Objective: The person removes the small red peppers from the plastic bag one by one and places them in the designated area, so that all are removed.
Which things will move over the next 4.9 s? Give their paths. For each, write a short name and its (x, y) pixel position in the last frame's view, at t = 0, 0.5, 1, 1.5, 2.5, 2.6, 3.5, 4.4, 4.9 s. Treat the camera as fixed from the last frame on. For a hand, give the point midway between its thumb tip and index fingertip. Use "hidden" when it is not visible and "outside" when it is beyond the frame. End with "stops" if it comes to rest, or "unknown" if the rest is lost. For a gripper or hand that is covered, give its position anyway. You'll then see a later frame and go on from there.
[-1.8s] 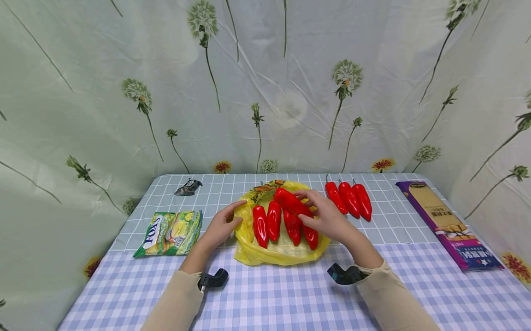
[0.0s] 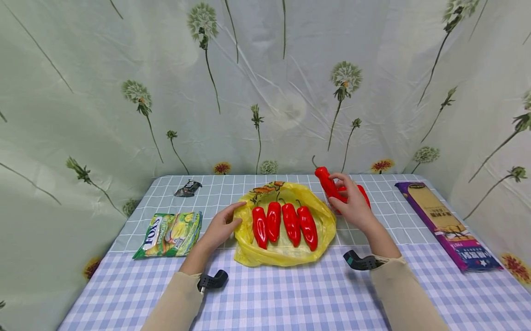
red pepper: (329, 185) (337, 181) (345, 180) (359, 180) (374, 187) (375, 188) stops
right hand: (329, 188) (338, 188) (346, 184) (359, 181) (374, 190) (375, 191) (376, 199) (379, 196) (371, 186)

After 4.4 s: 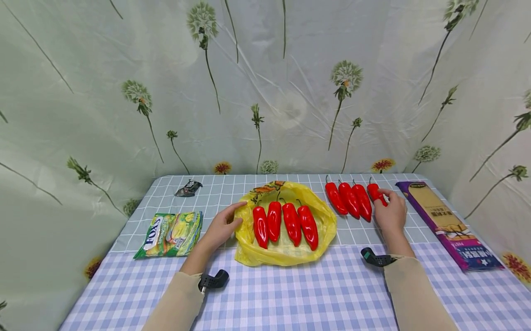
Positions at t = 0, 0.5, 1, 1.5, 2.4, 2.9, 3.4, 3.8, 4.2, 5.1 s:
right hand: (380, 196) (372, 185) (354, 179) (331, 183) (305, 209) (304, 214) (302, 216) (301, 217) (300, 221) (303, 211)

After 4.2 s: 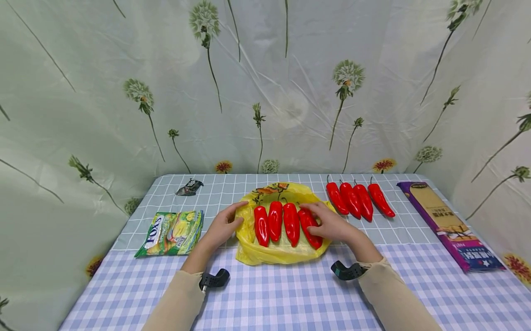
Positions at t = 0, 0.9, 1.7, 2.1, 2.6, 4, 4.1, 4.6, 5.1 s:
red pepper: (310, 228) (313, 221) (326, 210) (337, 213) (350, 221) (356, 241) (356, 242) (353, 245) (352, 239)
right hand: (301, 221) (304, 210) (318, 197) (328, 197) (340, 204) (345, 221) (344, 223) (345, 226) (345, 218)

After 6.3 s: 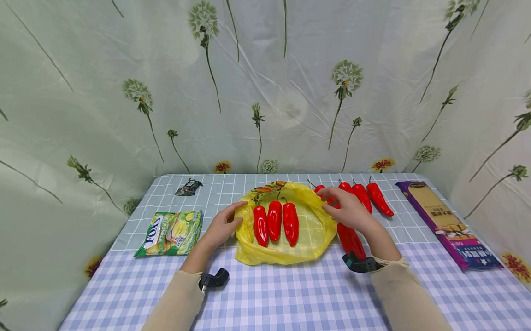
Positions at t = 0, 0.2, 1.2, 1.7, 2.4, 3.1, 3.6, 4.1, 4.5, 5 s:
red pepper: (290, 223) (290, 223) (290, 223) (290, 224) (294, 225) (299, 228) (304, 218) (313, 210) (320, 208) (333, 205)
right hand: (318, 203) (314, 204) (292, 214) (286, 223) (286, 226) (290, 227) (296, 218) (306, 201) (313, 199) (326, 197)

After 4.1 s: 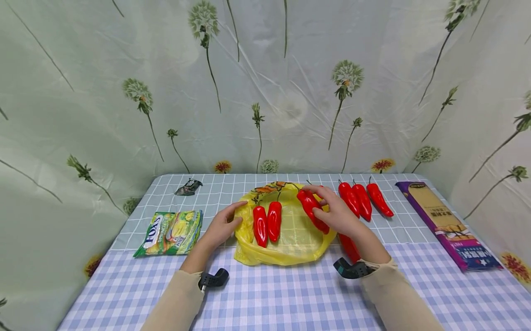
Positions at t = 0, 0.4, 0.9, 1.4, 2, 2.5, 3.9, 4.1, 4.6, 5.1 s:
red pepper: (313, 211) (320, 208) (333, 205) (345, 204) (358, 211) (363, 218) (371, 238) (373, 241) stops
right hand: (306, 201) (313, 199) (326, 198) (338, 192) (349, 196) (353, 207) (357, 220) stops

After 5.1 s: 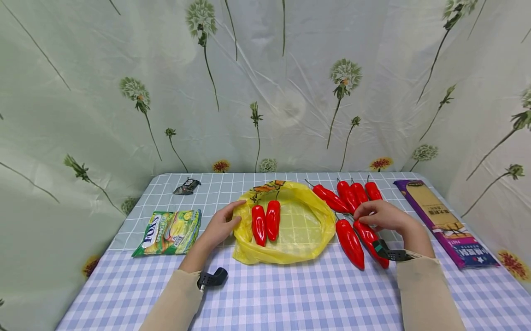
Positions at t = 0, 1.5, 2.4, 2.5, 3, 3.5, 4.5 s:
right hand: (355, 222) (335, 196) (315, 198) (313, 198) (304, 199) (289, 207) (271, 212)

